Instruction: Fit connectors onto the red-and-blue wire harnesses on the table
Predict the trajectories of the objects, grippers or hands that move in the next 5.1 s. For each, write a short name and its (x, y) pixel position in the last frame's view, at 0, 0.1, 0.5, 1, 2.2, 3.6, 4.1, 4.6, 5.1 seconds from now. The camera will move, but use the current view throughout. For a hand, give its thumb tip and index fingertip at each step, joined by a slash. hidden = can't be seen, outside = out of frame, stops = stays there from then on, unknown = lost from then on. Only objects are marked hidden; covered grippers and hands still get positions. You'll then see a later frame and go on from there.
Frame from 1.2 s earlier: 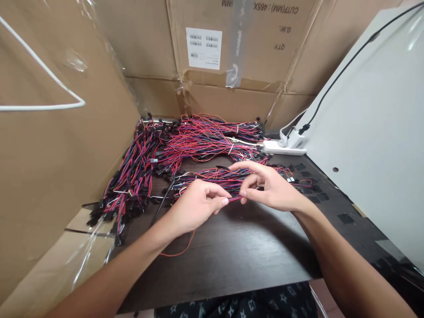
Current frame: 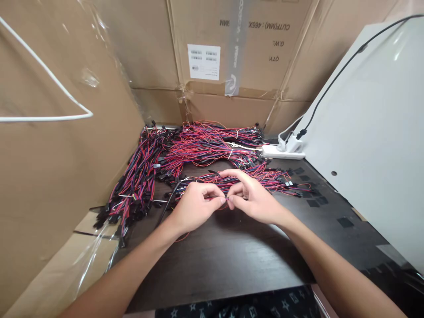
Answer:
red-and-blue wire harness with black connectors: (227, 201) (227, 200) (225, 202) (214, 203) (219, 210) (220, 207) (220, 207) (221, 210) (221, 210)
small black tape piece: (214, 173) (214, 173) (213, 174) (208, 178) (233, 163) (223, 190) (222, 192) (223, 204) (222, 206)
left hand: (222, 200)/(227, 205) (222, 199)/(227, 207) (221, 199)/(223, 207) (209, 206)/(213, 203) (217, 206)/(220, 213) (216, 206)/(222, 209) (215, 204)/(219, 210) (216, 209)/(220, 215) (216, 210)/(221, 216)
right hand: (234, 200)/(219, 177) (234, 200)/(219, 177) (231, 203)/(217, 180) (218, 207)/(213, 182) (237, 179)/(236, 166) (225, 206)/(230, 188) (225, 204)/(228, 188) (230, 206)/(230, 205) (227, 209)/(227, 206)

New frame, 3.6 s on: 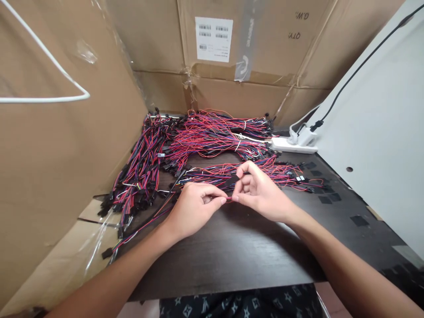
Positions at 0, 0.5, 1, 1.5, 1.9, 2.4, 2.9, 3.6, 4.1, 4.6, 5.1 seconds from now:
small black tape piece: (232, 182) (231, 184) (232, 197) (231, 199) (228, 195) (228, 192) (223, 189) (225, 200) (226, 208) (226, 203) (228, 198)
left hand: (223, 198)/(229, 202) (223, 196)/(227, 202) (223, 201)/(228, 208) (223, 202)/(229, 209) (223, 203)/(227, 208) (224, 201)/(226, 206) (223, 194)/(223, 203) (223, 198)/(226, 204) (226, 203)/(222, 211) (229, 198)/(225, 209) (228, 203)/(228, 210)
right hand: (234, 199)/(239, 180) (234, 196)/(237, 180) (239, 199)/(240, 198) (235, 202)/(235, 199) (230, 203)/(232, 196) (226, 199)/(227, 175) (228, 195)/(229, 199) (227, 198)/(230, 202) (237, 204)/(221, 204) (229, 200)/(232, 206) (227, 191)/(232, 199)

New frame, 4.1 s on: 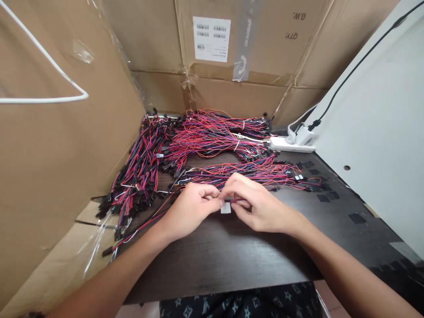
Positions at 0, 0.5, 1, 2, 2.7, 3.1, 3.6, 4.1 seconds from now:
small black tape piece: (226, 208) (226, 202) (228, 197) (229, 192) (225, 207) (225, 199) stops
left hand: (226, 202)/(221, 211) (229, 198)/(225, 208) (228, 203)/(228, 210) (225, 196)/(230, 199) (231, 202)/(220, 211) (225, 196)/(222, 211) (224, 205)/(227, 217) (219, 195)/(219, 209)
right hand: (237, 203)/(221, 204) (229, 200)/(232, 205) (227, 191)/(232, 198) (234, 191)/(230, 188) (232, 203)/(227, 209) (228, 197)/(233, 202) (230, 208)/(232, 206) (226, 201)/(233, 199)

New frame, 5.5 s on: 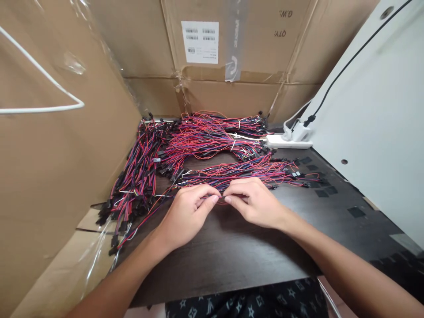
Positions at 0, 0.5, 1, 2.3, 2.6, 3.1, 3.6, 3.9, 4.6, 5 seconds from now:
red-and-blue wire harness with black connectors: (221, 196) (222, 195) (230, 202) (228, 212) (238, 205) (260, 203) (252, 211) (250, 208) (253, 207) (250, 204)
small black tape piece: hidden hidden hidden hidden hidden hidden hidden hidden (338, 189) (326, 189)
left hand: (217, 196)/(221, 200) (208, 198)/(215, 203) (220, 210)/(225, 213) (210, 236)/(206, 249) (220, 227)/(221, 236) (240, 216)/(242, 225) (235, 222)/(238, 231) (236, 219)/(238, 227) (242, 218)/(240, 225) (235, 215)/(236, 224)
right hand: (226, 197)/(225, 206) (235, 191)/(229, 194) (232, 203)/(229, 210) (260, 188)/(255, 193) (273, 184)/(270, 190) (294, 186)/(290, 191) (288, 193)/(280, 197) (297, 197)/(280, 192) (337, 187)/(334, 187) (335, 188)/(333, 193)

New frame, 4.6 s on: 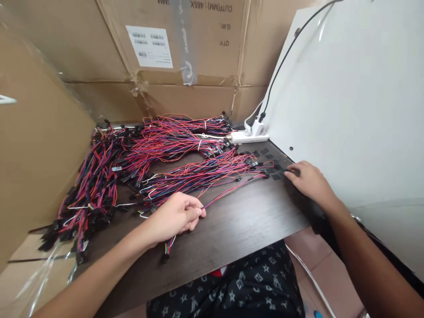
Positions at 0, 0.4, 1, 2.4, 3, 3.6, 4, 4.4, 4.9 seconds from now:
red-and-blue wire harness with black connectors: (215, 200) (212, 198) (191, 206) (190, 204) (192, 207) stops
small black tape piece: (288, 173) (267, 173) hidden (188, 183) (188, 198) (189, 209) (191, 208) (192, 206) (194, 204)
left hand: (204, 212)/(204, 219) (198, 211)/(200, 219) (186, 210)/(179, 225) (189, 211)/(186, 215) (185, 213)/(187, 216) (186, 216)/(188, 220) (187, 215)/(186, 221) (189, 214)/(187, 221) (183, 219)/(190, 218)
right hand: (287, 171)/(286, 172) (272, 172)/(273, 176) (191, 197)/(178, 190) (197, 199)/(188, 185) (196, 201)/(188, 195) (196, 207)/(192, 211) (196, 208)/(191, 211) (197, 208)/(190, 210) (198, 208)/(191, 207)

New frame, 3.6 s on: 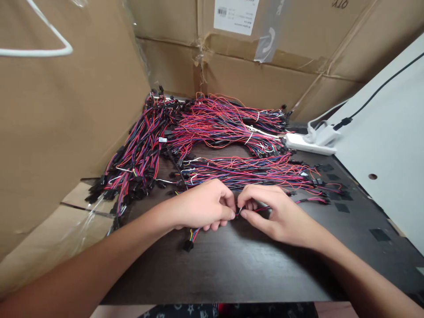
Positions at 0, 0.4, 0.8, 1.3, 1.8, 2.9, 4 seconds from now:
red-and-blue wire harness with black connectors: (238, 215) (238, 213) (237, 213) (238, 212) (238, 204) (240, 196) (247, 204)
small black tape piece: (238, 210) (238, 209) (239, 207) (241, 206) (240, 198) hidden (245, 205)
left hand: (230, 216)/(232, 222) (230, 216)/(230, 223) (233, 216)/(232, 223) (230, 221)/(236, 222) (236, 214)/(240, 213) (236, 196)/(236, 202) (245, 207)/(240, 211)
right hand: (246, 211)/(242, 215) (244, 211)/(239, 213) (244, 211)/(239, 212) (245, 211)/(238, 208) (246, 200)/(244, 206) (243, 194)/(241, 204) (251, 206)/(252, 212)

